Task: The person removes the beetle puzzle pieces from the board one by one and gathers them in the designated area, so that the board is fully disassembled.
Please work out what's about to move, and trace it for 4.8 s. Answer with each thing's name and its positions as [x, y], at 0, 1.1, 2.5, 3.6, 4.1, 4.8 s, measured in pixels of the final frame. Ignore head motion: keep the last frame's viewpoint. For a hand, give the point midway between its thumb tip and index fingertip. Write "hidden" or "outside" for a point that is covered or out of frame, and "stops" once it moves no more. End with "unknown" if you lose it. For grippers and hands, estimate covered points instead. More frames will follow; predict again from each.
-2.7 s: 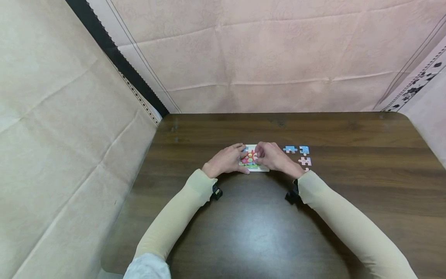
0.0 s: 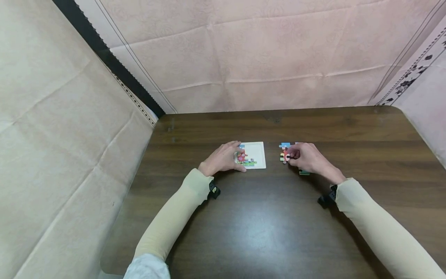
green edge puzzle piece: [250, 163] [250, 163] [250, 163] [250, 162] [249, 162] [260, 163]
right hand: [286, 159] [288, 159] [250, 162] [249, 163] [249, 163] [261, 163]

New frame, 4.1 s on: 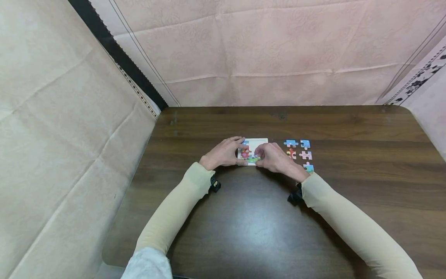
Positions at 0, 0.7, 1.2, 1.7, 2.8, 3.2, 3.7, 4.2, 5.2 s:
green edge puzzle piece: [254, 159] [264, 160] [279, 161] [287, 164] [292, 167] stops
right hand: [254, 160] [266, 161] [280, 163] [288, 166] [292, 168] [293, 168] [286, 161] [254, 148] [244, 147]

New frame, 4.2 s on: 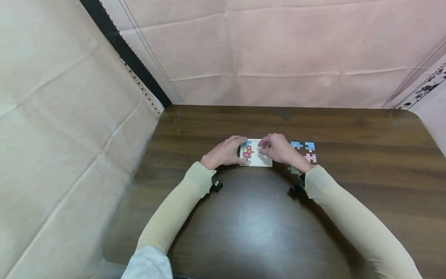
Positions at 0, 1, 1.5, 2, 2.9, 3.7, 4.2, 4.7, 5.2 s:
blue corner puzzle piece: [246, 145] [246, 145] [247, 145] [248, 144] [268, 142] [278, 145] stops
right hand: [258, 149] [248, 148] [249, 144] [248, 144] [270, 143] [279, 146] [279, 146] [272, 144] [251, 150]

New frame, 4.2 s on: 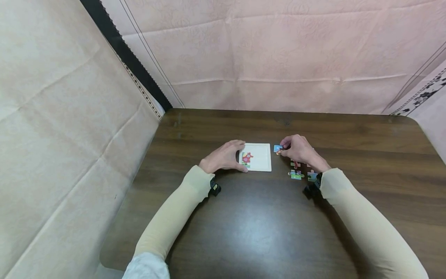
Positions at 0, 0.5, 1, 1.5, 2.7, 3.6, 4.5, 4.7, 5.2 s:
red and yellow edge puzzle piece: [247, 157] [247, 157] [247, 157] [247, 157] [249, 154] [269, 156] [279, 158] stops
right hand: [279, 150] [272, 148] [251, 154] [247, 156] [247, 156] [268, 158] [280, 161] stops

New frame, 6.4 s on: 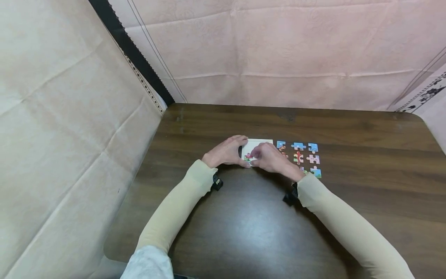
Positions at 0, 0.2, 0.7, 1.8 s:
pink and green corner puzzle piece: [248, 158] [248, 158] [249, 158] [265, 160]
right hand: [249, 160] [250, 160] [250, 160] [265, 161]

